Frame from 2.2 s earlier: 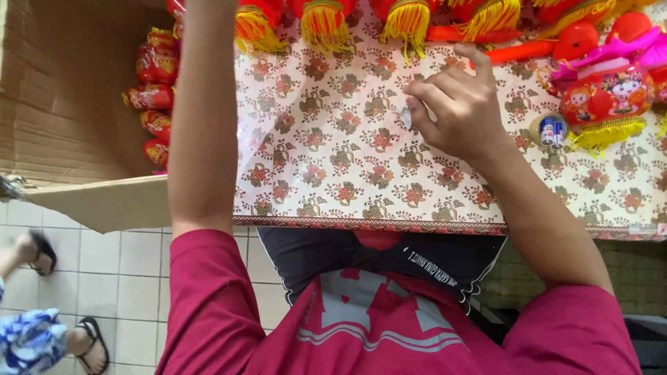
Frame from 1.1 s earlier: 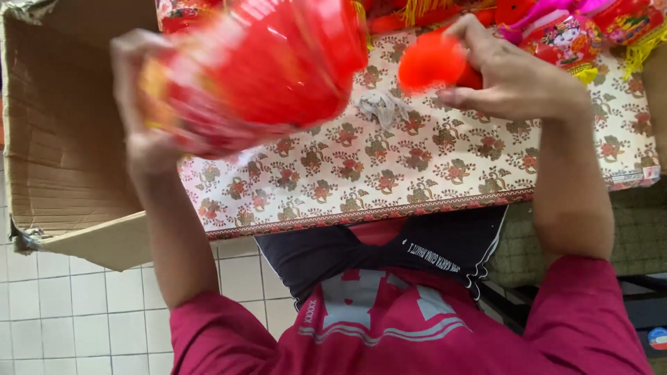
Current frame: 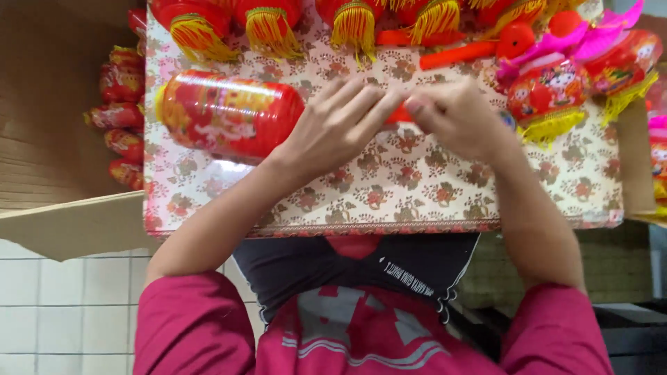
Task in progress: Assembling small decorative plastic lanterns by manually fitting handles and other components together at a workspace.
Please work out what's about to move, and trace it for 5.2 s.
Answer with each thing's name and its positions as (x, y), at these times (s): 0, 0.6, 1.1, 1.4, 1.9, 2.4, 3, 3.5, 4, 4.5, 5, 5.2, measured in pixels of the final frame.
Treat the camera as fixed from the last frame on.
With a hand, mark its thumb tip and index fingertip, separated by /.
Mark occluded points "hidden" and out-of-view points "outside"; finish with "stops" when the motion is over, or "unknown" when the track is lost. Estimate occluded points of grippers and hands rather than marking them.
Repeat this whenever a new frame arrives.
orange-red handle tube: (404, 112) (401, 109) (391, 98) (387, 98) (382, 89) (407, 89) (334, 111) (384, 128) (386, 129) (371, 136) (366, 120) (370, 131)
orange-red handle tip with wire: hidden hidden hidden hidden hidden (319, 88) (310, 112) hidden hidden hidden hidden hidden
blue and white battery: (490, 123) (490, 123) (490, 123) (490, 123) (490, 123) (490, 123) (490, 123) (494, 119) (469, 100) (378, 143) (358, 116) (363, 128)
left hand: (396, 119)/(399, 90) (371, 99)/(378, 93) (368, 95)/(364, 83) (368, 106)/(352, 87) (362, 97)/(348, 83) (336, 91)/(339, 82) (335, 111)/(333, 105) (387, 141)/(380, 125) (385, 133)/(391, 108) (387, 138)/(380, 119) (372, 115)/(368, 105) (368, 114)/(374, 113)
right hand: (408, 99)/(413, 120) (399, 115)/(388, 86) (401, 110)/(395, 74) (391, 102)/(405, 85) (389, 100)/(398, 75) (406, 101)/(402, 72) (398, 86)/(389, 74) (473, 132)/(495, 114) (496, 122)/(520, 125) (391, 159)/(408, 159) (473, 114)/(471, 104) (470, 130)/(489, 110)

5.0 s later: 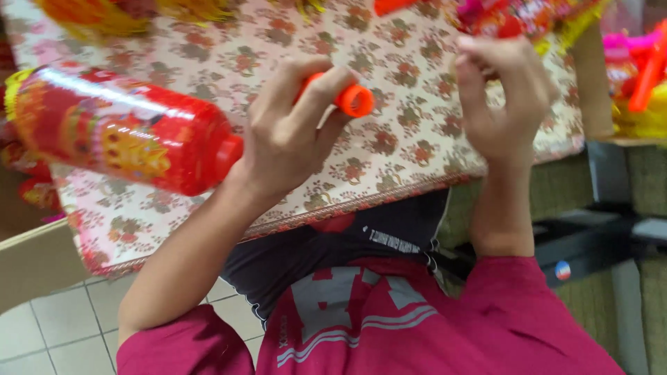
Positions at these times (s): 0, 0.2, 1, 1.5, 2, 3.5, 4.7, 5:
orange-red handle tube: (346, 96) (353, 109) (334, 91) (310, 67) (368, 47) (372, 57) (407, 47) (406, 35)
blue and white battery: (356, 101) (364, 116) hidden hidden hidden hidden hidden hidden
blue and white battery: (474, 74) (471, 76) (383, 105) (322, 65) (355, 41) hidden hidden hidden
left hand: (351, 88)/(347, 76) (346, 87)/(356, 85) (356, 91)/(348, 71) (323, 61)/(308, 34) (353, 82)/(318, 34) (338, 74)/(337, 50) (335, 73)/(335, 54) (334, 72)/(327, 47)
right hand: (464, 67)/(462, 55) (447, 82)/(466, 57) (375, 120)/(415, 116) (361, 131)/(328, 59) (356, 65)/(382, 21) (380, 66)/(374, 31) (445, 24)/(425, 7) (434, 20)/outside

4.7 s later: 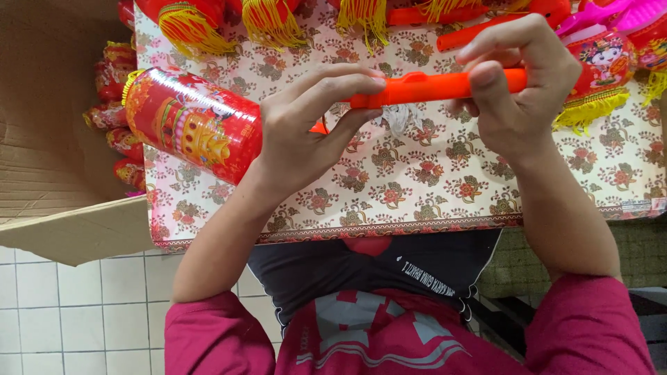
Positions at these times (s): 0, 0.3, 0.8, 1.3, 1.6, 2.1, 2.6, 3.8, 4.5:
orange-red handle tube: (448, 85) (448, 74) (441, 70) (444, 74) (442, 70) (433, 68) (442, 69) (410, 76) (412, 105)
orange-red handle tip with wire: (361, 100) (353, 95) (350, 93) (354, 97) (350, 94) (342, 89) (355, 95) (348, 84) (373, 109)
left hand: (378, 102)/(379, 85) (377, 100)/(372, 79) (374, 96)/(370, 78) (375, 98)/(372, 80) (375, 96)/(368, 76) (372, 97)/(359, 71) (376, 102)/(365, 86) (375, 95)/(364, 69) (393, 121)/(386, 95)
right hand: (487, 68)/(474, 51) (478, 63)/(503, 38) (489, 50)/(501, 34) (498, 52)/(506, 35) (481, 62)/(501, 34) (461, 66)/(468, 43) (469, 64)/(483, 34) (407, 104)/(414, 67) (409, 110)/(391, 102)

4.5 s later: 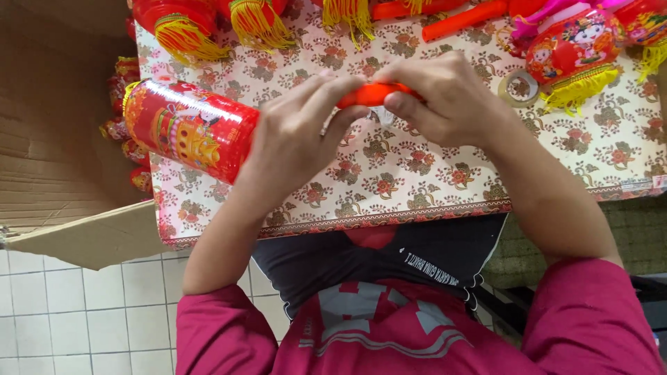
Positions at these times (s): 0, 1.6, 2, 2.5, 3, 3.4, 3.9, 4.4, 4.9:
red cylindrical printed lantern: (193, 129) (303, 104) (278, 105) (258, 114) (221, 123) (177, 99) (187, 109) stops
orange-red handle tube: (386, 94) (413, 60) (404, 61) (402, 64) (392, 78) (418, 59) (373, 117) (361, 110) (366, 100)
orange-red handle tip with wire: (346, 99) (394, 23) (382, 21) (376, 25) (358, 79) (374, 55) (348, 119) (337, 116) (324, 112)
left hand: (366, 109)/(357, 85) (222, 66)/(233, 2) (201, 58)/(226, 80) (209, 67)/(253, 34) (268, 115)/(207, 27) (331, 125)/(296, 26) (361, 129)/(348, 97) (351, 124)/(335, 94) (341, 117)/(328, 85)
right hand: (384, 98)/(369, 92) (415, 51)/(384, 54) (400, 50)/(384, 72) (398, 51)/(379, 72) (378, 86)/(382, 77) (412, 57)/(406, 59) (373, 95)/(394, 140) (353, 121)/(361, 95) (355, 110)/(362, 84)

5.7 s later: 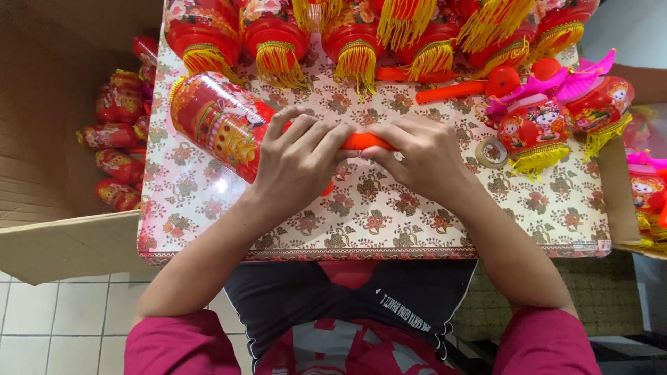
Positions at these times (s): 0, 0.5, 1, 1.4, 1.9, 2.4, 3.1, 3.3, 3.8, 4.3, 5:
orange-red handle tube: (375, 143) (376, 144) (368, 140) (382, 144) (367, 156) (352, 137) (372, 162) (369, 159) (460, 123) (393, 172) (372, 144)
orange-red handle tip with wire: (346, 143) (348, 144) (343, 141) (334, 138) hidden hidden hidden hidden (310, 139) hidden hidden
blue and white battery: hidden hidden hidden (354, 136) (392, 163) (513, 119) (498, 147) (495, 152) stops
left hand: (359, 147)/(348, 128) (362, 148)/(351, 128) (361, 147)/(349, 126) (354, 144)/(343, 125) (365, 161)/(362, 131) (361, 146)/(332, 141) (378, 168)/(363, 145) (337, 135)/(356, 143) (369, 171)/(345, 118) (381, 178)/(373, 158) (355, 155)/(348, 138)
right hand: (362, 153)/(369, 133) (364, 152)/(366, 137) (363, 150)/(363, 131) (367, 148)/(373, 134) (373, 178)/(387, 149) (521, 115)/(534, 103) (446, 172)/(451, 144) (378, 174)/(376, 149) (456, 136)/(438, 127) (441, 169)/(399, 159) (489, 154)/(487, 141)

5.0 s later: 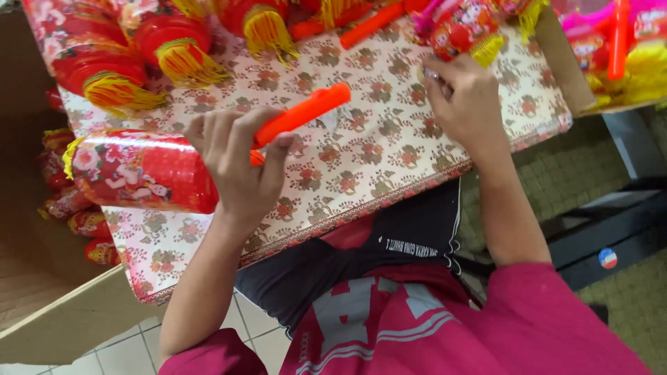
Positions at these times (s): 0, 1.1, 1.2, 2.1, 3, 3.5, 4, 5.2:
orange-red handle tube: (302, 112) (328, 102) (330, 114) (321, 120) (319, 118) (321, 107) (316, 92) (322, 103)
orange-red handle tip with wire: hidden (280, 130) (288, 130) (292, 133) hidden hidden (261, 124) (266, 131)
left hand: (289, 131)/(277, 116) (303, 131)/(283, 108) (310, 131)/(295, 109) (304, 134)/(299, 116) (304, 131)/(296, 114) (290, 127)/(278, 109) (284, 120)/(271, 103) (285, 129)/(272, 109)
right hand: (429, 75)/(423, 62) (336, 118)/(335, 98) (339, 127)/(328, 109) (323, 134)/(309, 112) (328, 98)/(306, 86) (347, 108)/(314, 78) (333, 100)/(323, 61) (350, 87)/(349, 93)

